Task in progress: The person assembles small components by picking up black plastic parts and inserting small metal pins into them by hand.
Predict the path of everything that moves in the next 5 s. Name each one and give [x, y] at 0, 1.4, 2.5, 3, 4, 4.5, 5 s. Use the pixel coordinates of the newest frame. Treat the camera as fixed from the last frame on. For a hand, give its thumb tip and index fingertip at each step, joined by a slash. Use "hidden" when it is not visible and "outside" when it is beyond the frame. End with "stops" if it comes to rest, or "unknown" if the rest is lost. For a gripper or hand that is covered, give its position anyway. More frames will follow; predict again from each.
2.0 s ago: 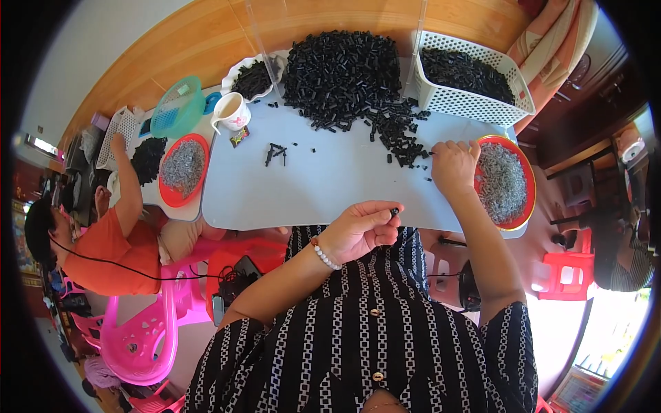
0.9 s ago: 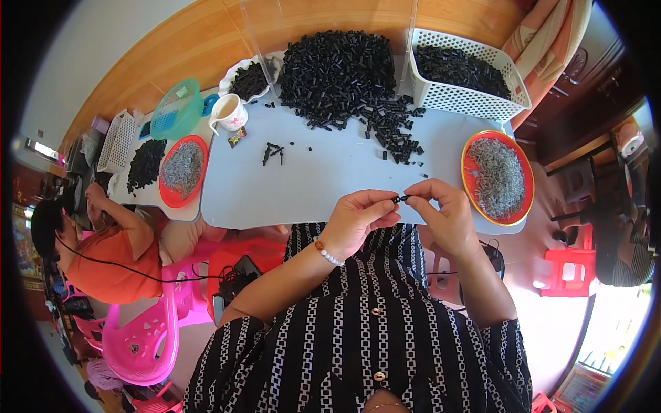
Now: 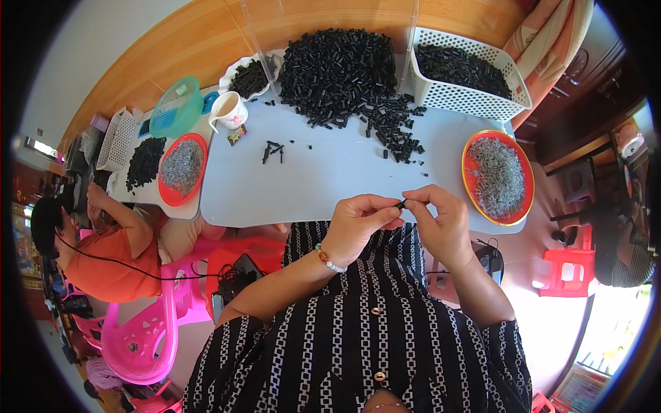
black plastic housing: hidden hidden hidden hidden hidden [391, 197] [402, 211]
left hand: [391, 210]/[396, 203] [387, 208]/[400, 211] [387, 208]/[399, 215] [391, 206]/[405, 210] [377, 160]/[375, 154] [388, 201]/[396, 190] [396, 220]/[401, 209]
right hand: [413, 204]/[409, 201] [392, 225]/[398, 199] [394, 220]/[397, 205] [401, 215]/[406, 203] [475, 161]/[475, 162] [474, 169]/[472, 166] [418, 215]/[419, 212]

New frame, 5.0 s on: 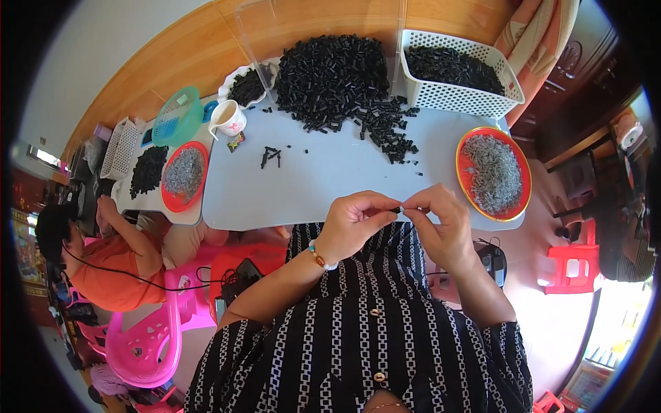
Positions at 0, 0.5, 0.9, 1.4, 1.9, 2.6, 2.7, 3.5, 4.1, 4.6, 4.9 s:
small black plastic insert: hidden hidden hidden [417, 148] [415, 148] [400, 201] [400, 201] hidden hidden hidden hidden
left hand: [391, 219]/[395, 208] [391, 223]/[396, 215] [389, 220]/[394, 213] [387, 222]/[396, 214] [384, 216]/[396, 210] [387, 214]/[396, 209] [387, 214]/[395, 208] [388, 217]/[394, 212] [385, 206]/[396, 205] [380, 209]/[389, 212] [380, 210]/[388, 214]
right hand: [410, 212]/[411, 209] [402, 220]/[400, 210] [420, 172]/[418, 161] [417, 153]/[418, 147] [420, 152]/[418, 147] [410, 202]/[406, 195] [410, 201]/[406, 195] [410, 208]/[404, 206] [398, 216]/[394, 194] [391, 220]/[390, 197] [395, 218]/[389, 200]

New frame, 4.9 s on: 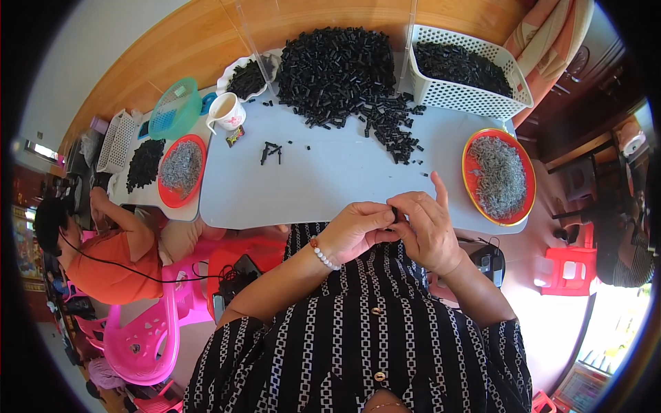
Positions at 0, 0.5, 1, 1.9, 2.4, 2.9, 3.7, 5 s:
black plastic housing: [395, 213] [400, 213] [400, 213] [430, 154] [414, 219] [416, 230] [485, 67] hidden
left hand: [384, 212]/[393, 216] [389, 214]/[401, 209] [387, 220]/[399, 212] [383, 159]/[387, 156] [403, 219]/[419, 223] [403, 225]/[417, 234] [366, 165]/[368, 158] [379, 183]/[382, 176]
right hand: [400, 221]/[395, 203] [407, 218]/[399, 202] [400, 216]/[399, 202] [427, 165]/[423, 137] [407, 239]/[407, 198] [407, 244]/[413, 214] [483, 69]/[487, 53] [481, 177]/[482, 177]

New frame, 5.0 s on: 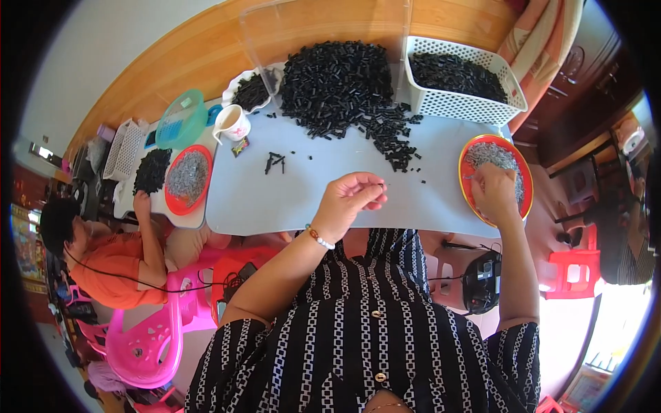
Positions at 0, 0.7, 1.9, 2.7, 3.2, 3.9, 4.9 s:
black plastic housing: [381, 186] [397, 210] [392, 206] [397, 219] [397, 212] [393, 214] [396, 232]
left hand: [377, 191]/[380, 183] [392, 216]/[397, 206] [386, 213]/[390, 203] [391, 223]/[396, 218] [386, 215]/[397, 210] [382, 214]/[393, 213] [380, 227]/[395, 227]
right hand: [478, 181]/[478, 181] [407, 210]/[409, 206] [412, 195]/[408, 187] [410, 214]/[405, 210] [401, 220]/[398, 197] [403, 224]/[392, 202] [396, 229]/[392, 223]

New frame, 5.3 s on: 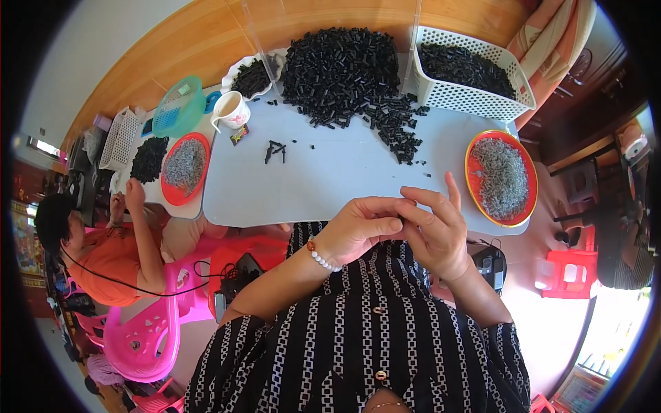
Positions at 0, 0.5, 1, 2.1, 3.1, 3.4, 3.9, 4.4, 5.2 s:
black plastic housing: [404, 225] [406, 220] [406, 224] [452, 106] hidden hidden hidden hidden hidden
black plastic housing: hidden hidden hidden hidden hidden hidden [352, 155] [355, 151] [389, 195]
small metal pin: hidden hidden hidden hidden hidden hidden [452, 179] [415, 199] [410, 203]
left hand: [394, 222]/[409, 208] [395, 220]/[408, 212] [393, 224]/[406, 218] [382, 195]/[388, 187] [357, 158]/[365, 142] [343, 156]/[347, 141] [353, 162]/[352, 156] [358, 157]/[358, 149] [380, 191]/[394, 186]
right hand: [408, 222]/[400, 207] [406, 227]/[406, 208] [411, 227]/[407, 211] [451, 117]/[451, 97] [478, 176]/[476, 171] [476, 169]/[475, 167] [455, 187]/[456, 181] [422, 201]/[422, 197] [413, 205]/[415, 202]

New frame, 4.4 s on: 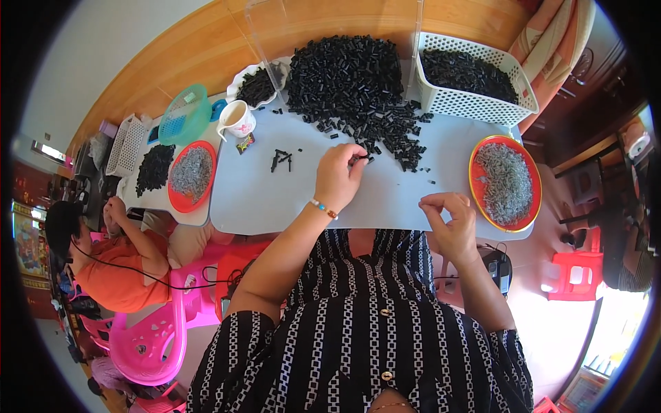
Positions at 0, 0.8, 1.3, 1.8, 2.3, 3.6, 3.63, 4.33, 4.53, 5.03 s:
black plastic housing: [362, 158] [395, 202] [401, 212] [391, 215] [385, 205] [401, 211] [399, 210] [402, 215] [408, 223] [404, 216]
small metal pin: [420, 205] [415, 210] [405, 209] hidden hidden hidden hidden hidden hidden hidden
small black plastic insert: hidden [369, 175] [369, 175] [369, 175] [396, 173] [401, 204] [398, 204] hidden hidden hidden
left hand: [364, 164]/[365, 157] [386, 199]/[399, 193] [390, 211]/[401, 205] [380, 215]/[392, 211] [375, 203]/[388, 202] [388, 206]/[399, 214] [388, 205]/[398, 214] [388, 211]/[403, 211] [394, 213]/[404, 214] [402, 225]/[407, 208]
right hand: [427, 208]/[428, 203] [418, 213]/[420, 209] [416, 217]/[412, 211] [390, 185]/[383, 176] [405, 175]/[398, 169] [410, 209]/[407, 197] [409, 210]/[405, 196] [407, 220]/[401, 203] [412, 221]/[403, 208] [412, 212]/[403, 197]

